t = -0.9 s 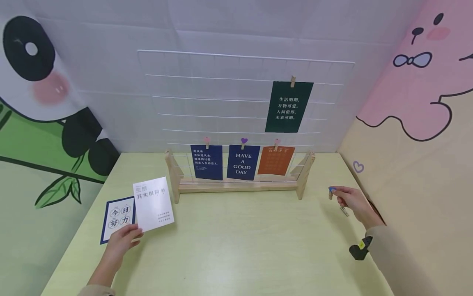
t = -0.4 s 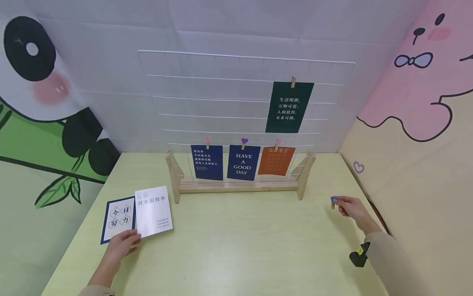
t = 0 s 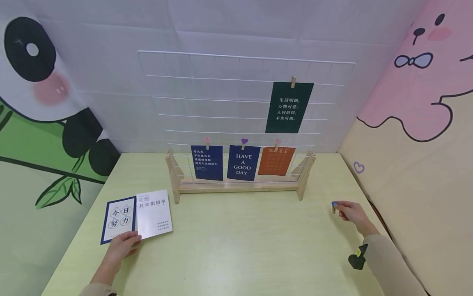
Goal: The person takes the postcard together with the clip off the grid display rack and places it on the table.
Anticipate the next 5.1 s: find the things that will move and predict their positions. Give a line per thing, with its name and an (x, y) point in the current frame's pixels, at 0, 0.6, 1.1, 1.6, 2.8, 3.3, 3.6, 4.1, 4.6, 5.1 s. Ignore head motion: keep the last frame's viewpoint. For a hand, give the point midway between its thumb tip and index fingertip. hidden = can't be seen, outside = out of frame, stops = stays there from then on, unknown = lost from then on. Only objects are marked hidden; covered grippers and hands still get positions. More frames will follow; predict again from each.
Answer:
left hand: (136, 235) (135, 236) (134, 234) (133, 232) (155, 194) (169, 188) (175, 186) (184, 182) (195, 177) (201, 173)
right hand: (327, 203) (330, 208) (331, 210) (331, 212) (322, 189) (313, 179) (306, 175) (299, 169) (296, 161) (297, 152)

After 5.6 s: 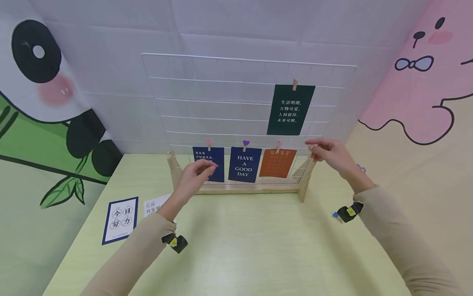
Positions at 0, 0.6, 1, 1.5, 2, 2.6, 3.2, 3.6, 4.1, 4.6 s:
left hand: (209, 167) (216, 160) (223, 156) (231, 149) (239, 144) (249, 136) (256, 132) (259, 130) (262, 129) (265, 132)
right hand: (300, 144) (300, 138) (299, 132) (300, 122) (301, 111) (300, 95) (296, 82) (292, 77) (289, 74) (289, 74)

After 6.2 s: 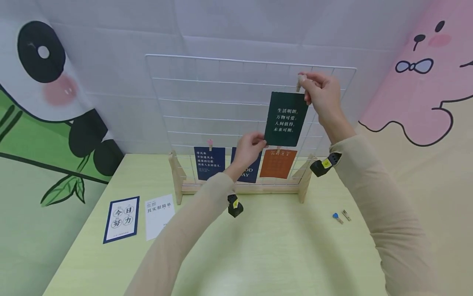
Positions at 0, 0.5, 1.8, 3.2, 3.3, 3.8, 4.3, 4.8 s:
dark green postcard: (285, 119) (277, 127) (242, 150) (220, 182) (219, 184) (209, 195) (201, 202) (197, 209)
wooden clip with white heart: (299, 83) (300, 94) (308, 129) (308, 163) (308, 165) (313, 177) (318, 186) (320, 194)
left hand: (259, 140) (251, 147) (222, 172) (203, 203) (201, 205) (191, 215) (182, 220) (178, 227)
right hand: (292, 77) (293, 88) (299, 124) (298, 158) (299, 161) (305, 172) (308, 182) (312, 191)

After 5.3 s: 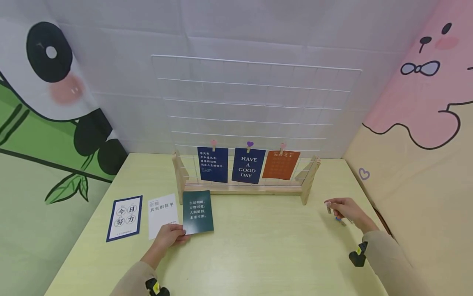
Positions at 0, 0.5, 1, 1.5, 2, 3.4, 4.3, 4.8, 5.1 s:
wooden clip with white heart: (329, 207) (330, 217) (330, 221) stops
left hand: (179, 229) (176, 235) (175, 235) (174, 235) (178, 218) (197, 200) (200, 191) (198, 181) (196, 175)
right hand: (320, 202) (321, 212) (320, 218) (320, 217) (315, 201) (275, 184) (258, 177) (249, 172) (244, 168)

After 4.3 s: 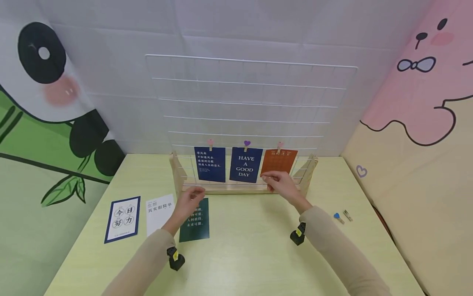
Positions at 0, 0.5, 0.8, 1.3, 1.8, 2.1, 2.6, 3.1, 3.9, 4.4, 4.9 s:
left hand: (198, 191) (195, 181) (194, 175) (191, 168) (191, 166) (193, 165) (194, 166) (194, 170) stops
right hand: (255, 177) (247, 171) (241, 168) (231, 162) (221, 153) (217, 152) (212, 144) (207, 140) (204, 141) stops

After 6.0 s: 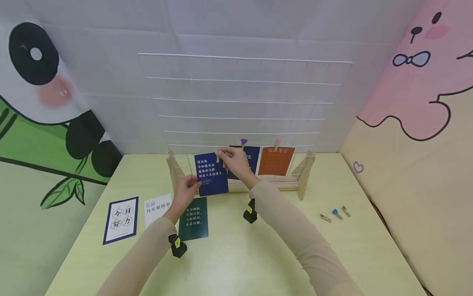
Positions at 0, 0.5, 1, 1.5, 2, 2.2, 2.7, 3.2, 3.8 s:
navy postcard with Chinese text: (211, 174) (214, 184) (220, 194) (224, 204) (225, 210) (224, 212) stops
wooden clip with pink heart: (219, 156) (231, 167) (244, 176) (262, 187) (279, 197) (286, 199) (304, 205) (310, 215) (311, 217)
left hand: (194, 181) (197, 191) (203, 201) (206, 209) (207, 215) (207, 216) (206, 218) stops
right hand: (211, 151) (223, 164) (237, 173) (253, 184) (270, 194) (278, 196) (295, 201) (302, 211) (303, 214)

